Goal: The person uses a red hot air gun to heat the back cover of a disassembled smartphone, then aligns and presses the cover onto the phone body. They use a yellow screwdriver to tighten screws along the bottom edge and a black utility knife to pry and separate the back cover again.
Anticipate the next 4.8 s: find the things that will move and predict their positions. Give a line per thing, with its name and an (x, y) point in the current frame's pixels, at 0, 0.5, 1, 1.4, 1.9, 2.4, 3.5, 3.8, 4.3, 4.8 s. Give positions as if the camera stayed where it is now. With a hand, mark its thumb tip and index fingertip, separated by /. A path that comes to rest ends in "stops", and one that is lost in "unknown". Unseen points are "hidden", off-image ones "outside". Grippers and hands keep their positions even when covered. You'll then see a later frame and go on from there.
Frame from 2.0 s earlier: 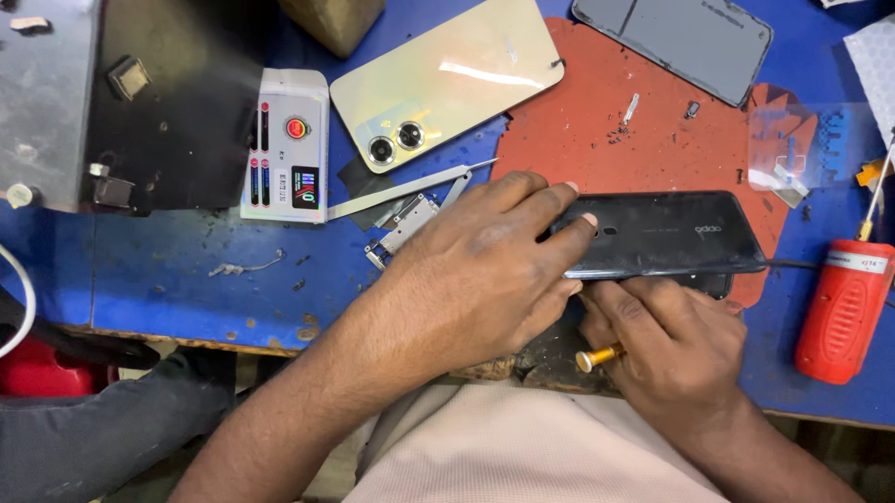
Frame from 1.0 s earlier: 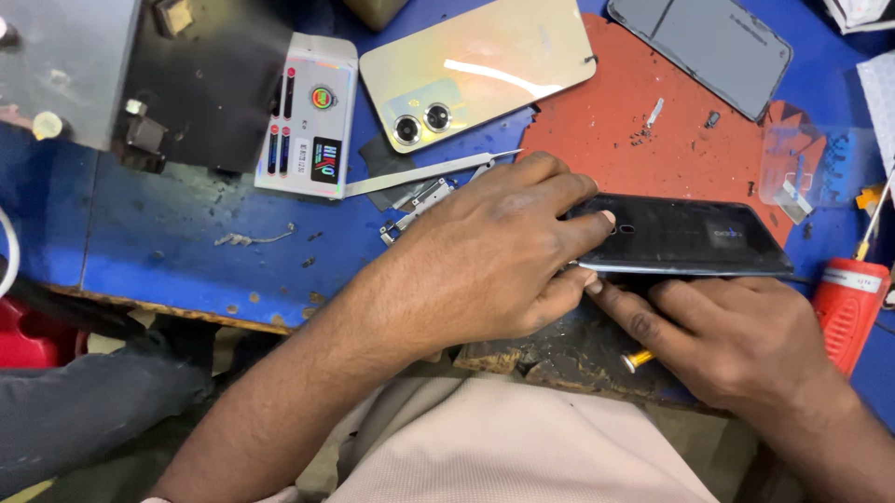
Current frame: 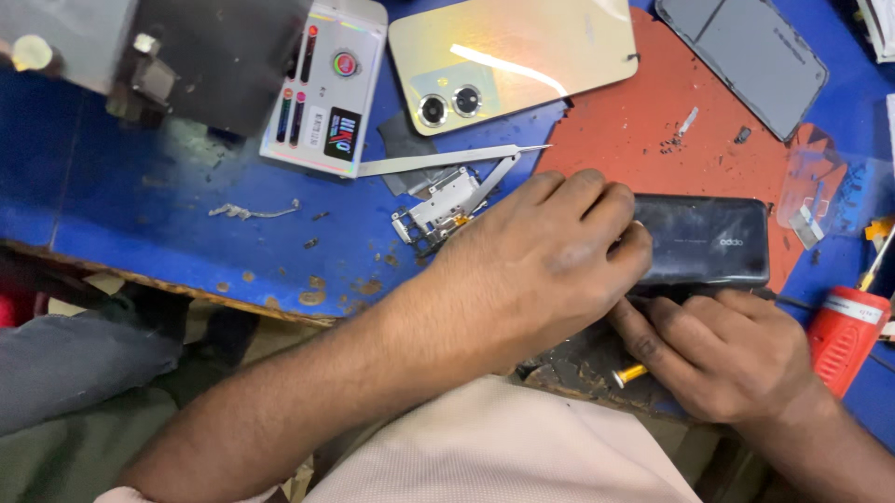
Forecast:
yellow screwdriver: (638, 372) (624, 372) (647, 395) (616, 385) (652, 388) (693, 381) (675, 375) stops
left hand: (597, 278)/(614, 241) (597, 278)/(631, 220) stops
right hand: (654, 335)/(612, 297) (637, 330)/(605, 302) (622, 345)/(622, 306) (602, 344)/(596, 301) (646, 361)/(624, 310) (640, 348)/(667, 344) (612, 336)/(646, 339) stops

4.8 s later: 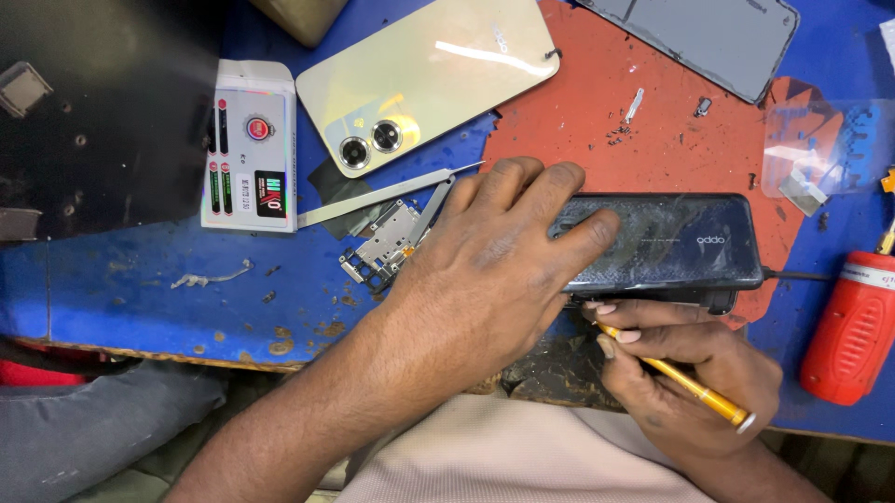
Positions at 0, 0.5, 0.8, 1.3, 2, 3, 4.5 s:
yellow screwdriver: (674, 373) (665, 383) (657, 384) outside (803, 92) (578, 361) (578, 364)
left hand: (563, 286)/(602, 218) (560, 292)/(604, 217) (553, 294)/(601, 220) (549, 295)/(585, 211) (556, 297)/(574, 213) (553, 260)/(579, 198) (540, 267)/(574, 195)
right hand: (604, 335)/(640, 337) (601, 341)/(627, 344) (596, 342)/(620, 342) (861, 227)/(836, 203) (767, 102)/(777, 86) (594, 328)/(581, 290) (559, 313)/(558, 288)

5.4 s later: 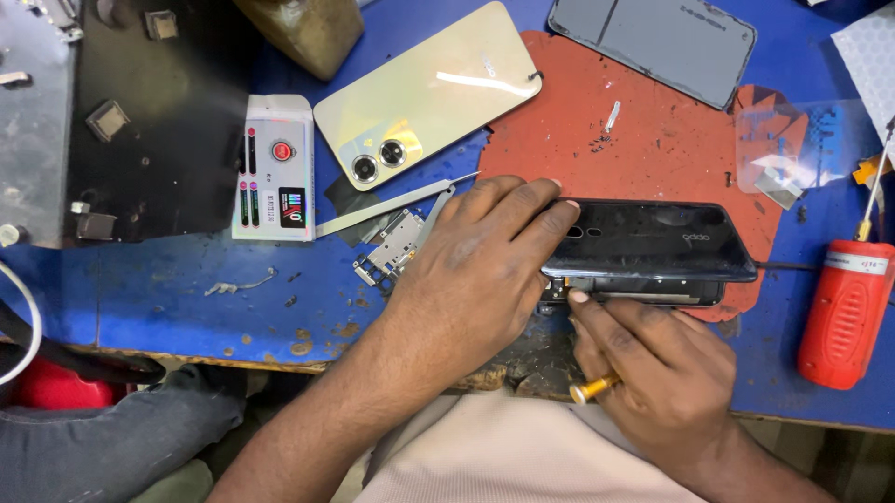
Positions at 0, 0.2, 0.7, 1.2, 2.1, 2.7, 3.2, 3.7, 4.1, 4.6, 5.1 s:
black Oppo back cover: (645, 240) (645, 241) (636, 247) (631, 245) (626, 243) (630, 238) (627, 242) (625, 241) (624, 241) (634, 247) (634, 247)
yellow screwdriver: (598, 386) (614, 389) (572, 380) (644, 370) (654, 294) (655, 254) (641, 262) (634, 263) (632, 266) (666, 367) (595, 386)
left hand: (537, 271)/(566, 206) (536, 270)/(566, 206) (527, 273)/(566, 210) (519, 281)/(545, 229) (499, 321)/(511, 306) (517, 325)/(530, 306) (535, 324)/(535, 299) (546, 310)/(553, 286) (547, 311)/(555, 289) (538, 329)/(551, 290) (499, 342)/(537, 291)
right hand: (588, 327)/(583, 297) (579, 336)/(580, 313) (568, 345)/(561, 318) (603, 323)/(608, 306) (613, 305)/(606, 213) (607, 304)/(619, 202) (599, 307)/(610, 209) (596, 307)/(607, 208) (593, 308)/(607, 212) (610, 334)/(627, 276) (588, 348)/(561, 301)

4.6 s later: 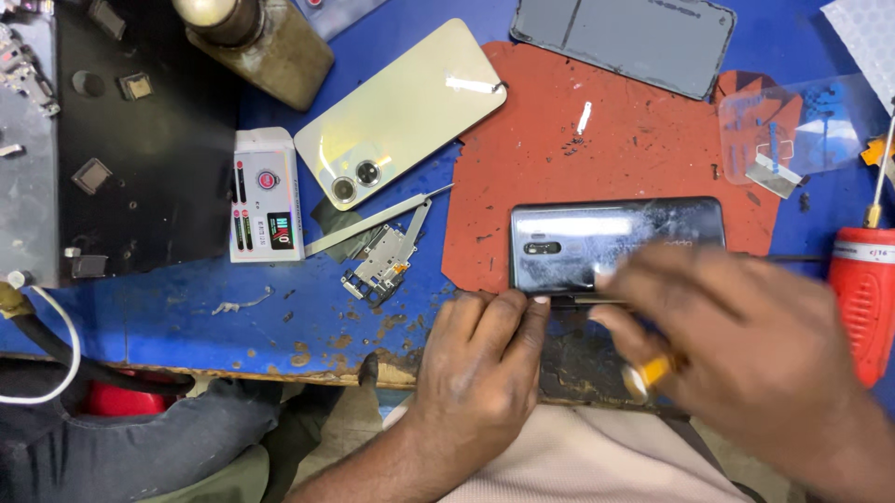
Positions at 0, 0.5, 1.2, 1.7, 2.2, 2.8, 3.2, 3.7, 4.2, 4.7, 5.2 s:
yellow screwdriver: (657, 369) (591, 389) outside outside outside (716, 1) outside outside outside outside outside
grey phone back cover: (622, 36) (622, 36) (622, 36) (622, 36) (622, 36) (623, 33) (622, 26) outside outside outside outside
left hand: (532, 333)/(541, 294) (494, 347)/(525, 296) (505, 352)/(531, 300) (507, 349)/(531, 296) (511, 347)/(534, 295) (517, 351)/(537, 299) (516, 347)/(538, 298) (517, 350)/(539, 297) (516, 350)/(540, 301) (495, 273)/(501, 255) (474, 301)/(479, 286)
right hand: (602, 336)/(614, 278) (586, 351)/(552, 304) outside outside (793, 32)/outside (662, 125)/(699, 15) (667, 100)/outside outside outside (724, 7)/outside outside

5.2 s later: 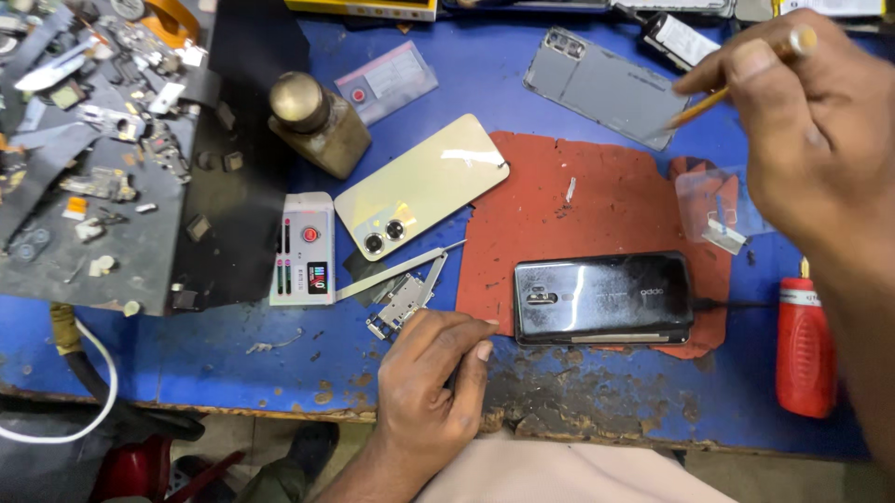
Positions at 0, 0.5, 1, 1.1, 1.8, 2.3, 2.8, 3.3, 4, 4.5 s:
yellow screwdriver: (730, 87) (604, 179) (643, 335) (647, 349) (653, 370) (609, 357) (571, 346) (566, 334) (617, 327) (659, 321)
left hand: (482, 343)/(486, 329) (483, 343)/(488, 330) (544, 349)/(539, 324) (546, 352)/(544, 338) (549, 380)/(560, 319) (523, 337)/(534, 267) (527, 334)/(537, 269) (518, 336)/(530, 266) (512, 333)/(514, 265) (507, 333)/(512, 266)
right hand: (735, 70)/(716, 97) (608, 184)/(619, 150) (647, 348)/(679, 312) (647, 367)/(681, 337) (645, 387)/(682, 357) (605, 374)/(636, 359) (583, 378)/(601, 353) (557, 361)/(574, 329) (547, 371)/(538, 347) (645, 316)/(660, 256)

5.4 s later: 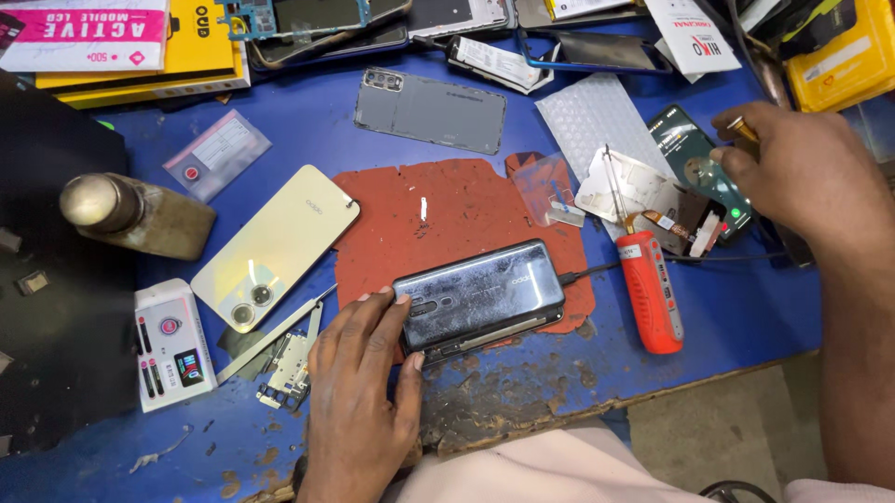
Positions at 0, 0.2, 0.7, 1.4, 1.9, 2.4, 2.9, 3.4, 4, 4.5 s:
yellow screwdriver: (745, 133) (748, 142) (773, 163) (772, 151) (755, 142) (766, 160) (734, 158) (728, 137) (790, 103) (752, 130)
smartphone with dark green call screen: (698, 168) (698, 168) (698, 168) (698, 168) (698, 168) (698, 168) (695, 171) (691, 144) (687, 102) (687, 102)
silver display panel with flex cable: (649, 201) (649, 201) (649, 201) (649, 201) (649, 201) (649, 201) (640, 212) (634, 227) stops
right hand: (718, 157)/(728, 119) (720, 167)/(735, 129) (744, 199)/(748, 149) (736, 182)/(746, 129) (718, 174)/(736, 117) (732, 204)/(743, 135) (693, 208)/(717, 125) (671, 184)/(729, 97) (768, 107)/(774, 89) (742, 133)/(737, 119)

